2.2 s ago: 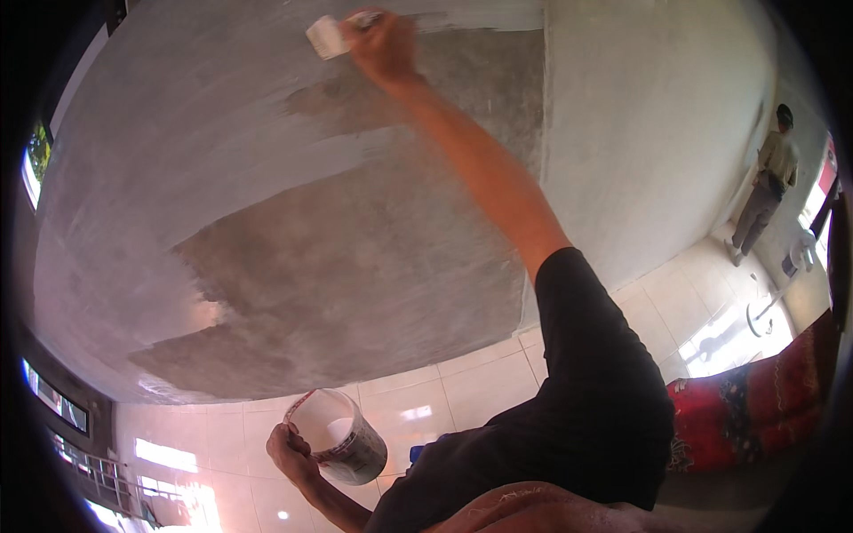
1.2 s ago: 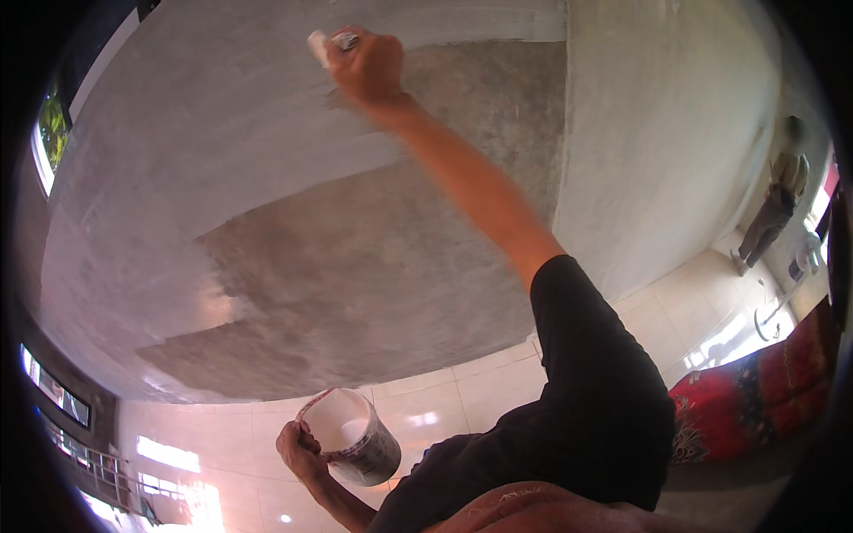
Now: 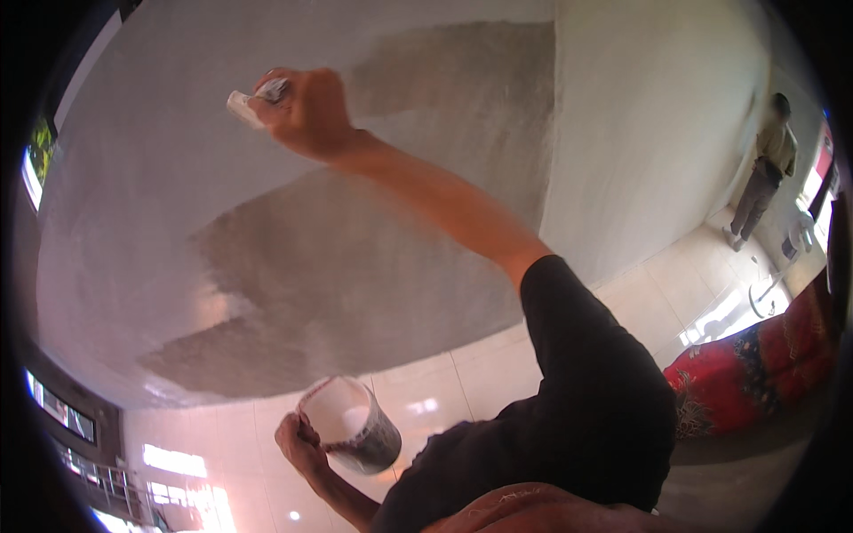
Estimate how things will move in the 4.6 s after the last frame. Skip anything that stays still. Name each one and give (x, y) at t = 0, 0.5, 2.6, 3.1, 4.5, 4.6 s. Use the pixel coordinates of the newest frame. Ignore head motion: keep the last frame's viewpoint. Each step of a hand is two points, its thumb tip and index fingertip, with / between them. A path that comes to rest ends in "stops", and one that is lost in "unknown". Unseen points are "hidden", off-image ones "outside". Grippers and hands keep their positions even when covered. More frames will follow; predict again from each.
paint-stained paintbrush: (259, 100) (385, 359) (391, 390) (400, 387) (389, 374) (389, 377)
small paint bucket with red handle: (350, 425) (376, 416) (387, 410) (384, 408) stops
left hand: (291, 415)/(301, 430) (322, 407)/(336, 420) (341, 403)/(357, 412) (335, 397)/(351, 406) (334, 392)/(345, 404) (333, 391)/(344, 403)
right hand: (257, 104)/(265, 97) (396, 356)/(387, 346) (406, 396)/(383, 385) (404, 384)/(403, 378) (399, 385)/(389, 368) (402, 385)/(390, 369)

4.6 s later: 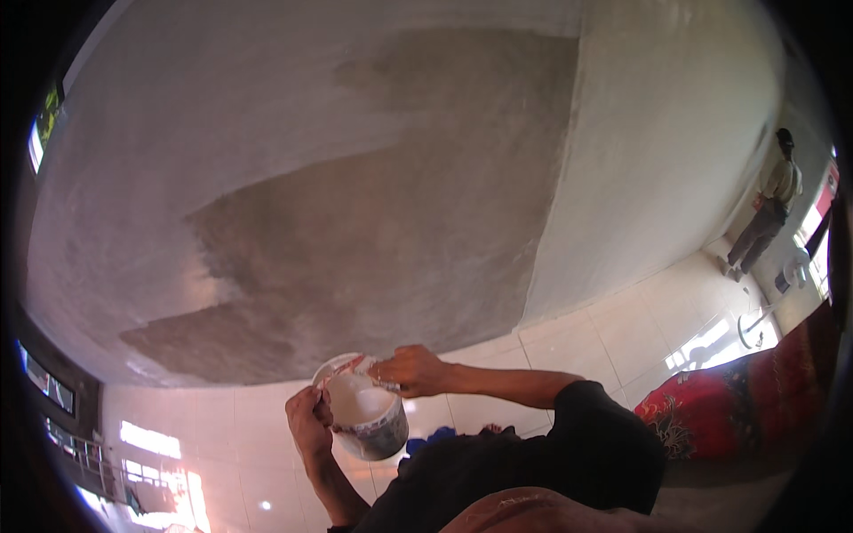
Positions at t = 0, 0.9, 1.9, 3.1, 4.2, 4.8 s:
paint-stained paintbrush: (372, 380) (364, 366) (385, 375) (623, 67) (541, 46) (591, 54)
small paint bucket with red handle: (361, 408) (360, 414) (364, 400) (389, 395) (385, 397) (377, 401)
right hand: (384, 388)/(374, 372) (379, 380)/(377, 367) (394, 386)/(386, 372) (627, 68)/(631, 67) (542, 48)/(548, 45) (587, 52)/(590, 52)

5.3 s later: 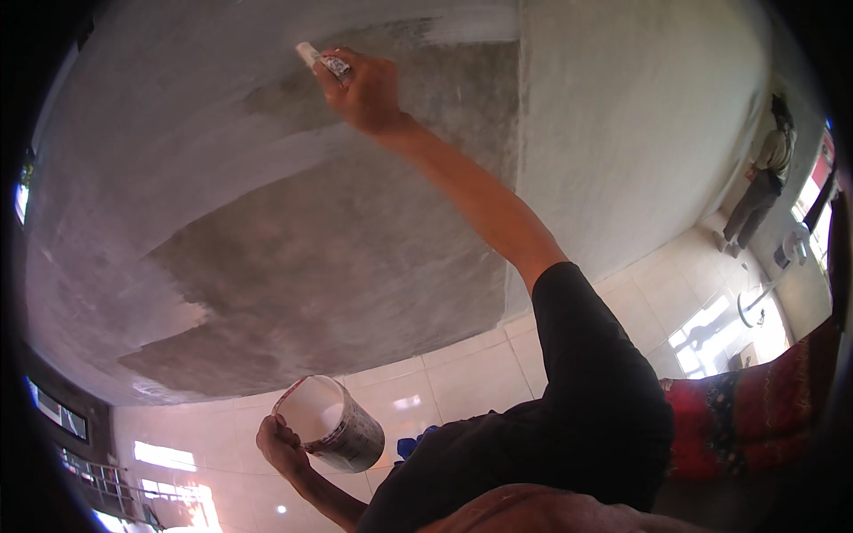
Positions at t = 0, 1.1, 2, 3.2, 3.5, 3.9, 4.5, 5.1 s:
paint-stained paintbrush: (321, 60) (307, 76) (407, 42) (345, 394) (352, 393) (352, 387) (355, 390) (348, 379)
small paint bucket with red handle: (331, 424) (329, 422) (330, 424) (335, 406) stops
left hand: (267, 417)/(279, 425) (272, 414)/(284, 422) (275, 417)/(287, 426) (302, 389)/(314, 400) (314, 387)/(327, 397) (315, 383)/(327, 394) (316, 388)/(328, 398) (307, 390)/(319, 400)
right hand: (324, 62)/(334, 54) (306, 78)/(316, 71) (394, 47)/(402, 42) (357, 394)/(347, 389) (362, 396)/(354, 389) (357, 391)/(353, 383) (362, 395)/(350, 385) (351, 386)/(349, 378)

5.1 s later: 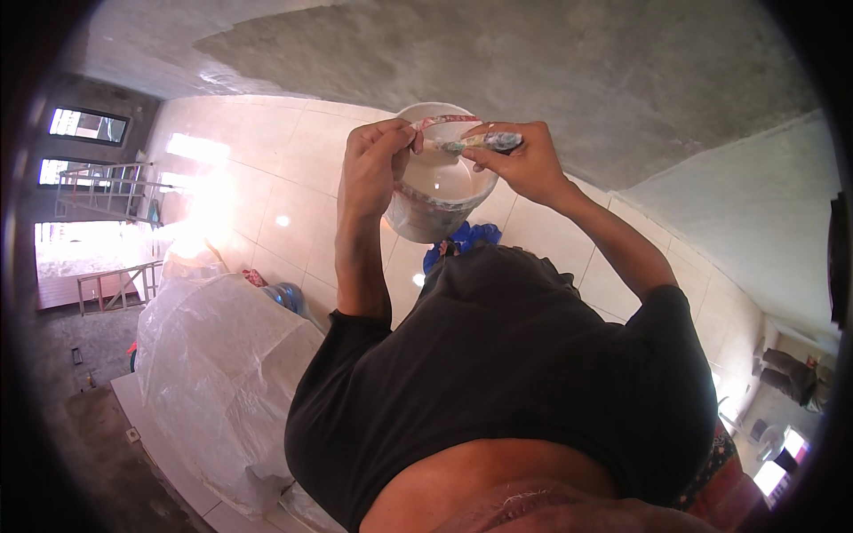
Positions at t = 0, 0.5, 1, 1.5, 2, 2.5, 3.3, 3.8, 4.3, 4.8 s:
paint-stained paintbrush: (467, 143) (481, 143) (458, 133) (473, 153) (509, 166) (813, 147) hidden hidden hidden hidden
small paint bucket with red handle: (437, 173) (438, 173) (434, 171) (436, 172) (452, 170) (467, 167) (464, 171) (465, 172) (459, 171) (458, 173)
left hand: (406, 127)/(415, 150) (399, 126)/(408, 148) (398, 127)/(408, 149) (397, 125)/(409, 146) (395, 133)/(395, 156) (404, 116)/(412, 134) (391, 123)/(401, 141) (390, 123)/(400, 142) stops
right hand: (468, 153)/(468, 142) (488, 156)/(488, 138) (467, 146)/(465, 132) (481, 152)/(479, 146) (509, 171)/(513, 154) (816, 173)/(815, 168) unknown

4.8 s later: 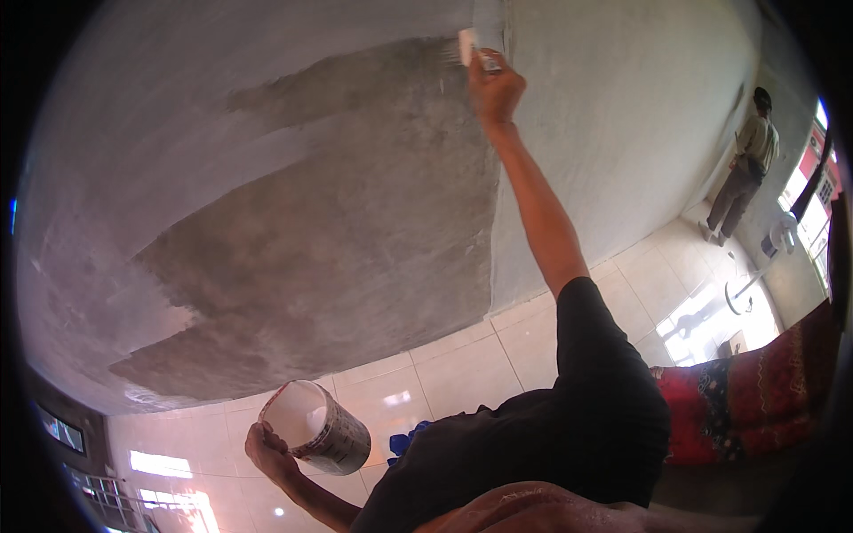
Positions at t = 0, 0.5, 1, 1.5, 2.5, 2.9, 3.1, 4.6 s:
paint-stained paintbrush: (477, 55) (376, 68) (482, 53) (358, 85) (418, 73) (320, 86) (233, 138) (278, 288)
right hand: (471, 56)/(479, 54) (381, 70)/(387, 66) (478, 54)/(486, 53) (362, 87)/(371, 82) (426, 71)/(432, 71) (308, 109)/(313, 98) (237, 143)/(241, 132) (289, 275)/(284, 267)

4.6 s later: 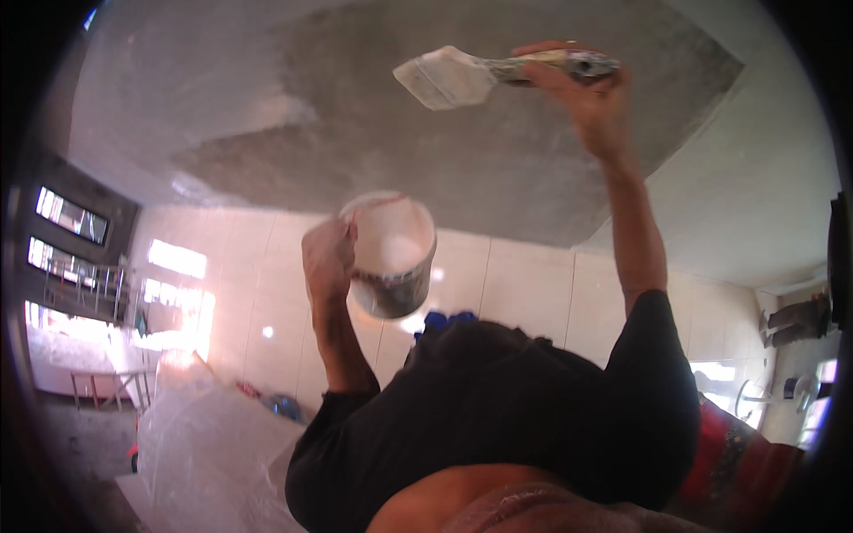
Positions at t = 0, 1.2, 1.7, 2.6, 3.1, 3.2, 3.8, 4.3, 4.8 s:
paint-stained paintbrush: (496, 72) (417, 260) (429, 263) (440, 250) (430, 239) (437, 247) (438, 223) (447, 235) (444, 224)
small paint bucket with red handle: (389, 255) (413, 269) (403, 273) (404, 274) (405, 276) (406, 273) (431, 262) (427, 260) (429, 254)
left hand: (338, 223)/(346, 241) (386, 235)/(394, 254) (374, 243)/(384, 262) (365, 242)/(375, 260) (365, 242)/(375, 260) (365, 241)/(375, 259) (379, 222)/(385, 242) (376, 215)/(381, 234) (380, 213)/(386, 233)
right hand: (525, 64)/(519, 54) (430, 268)/(420, 257) (438, 266)/(425, 252) (440, 261)/(435, 244) (436, 251)/(430, 233) (441, 253)/(431, 236) (450, 239)/(445, 220) (450, 235)/(448, 230) (458, 227)/(457, 217)

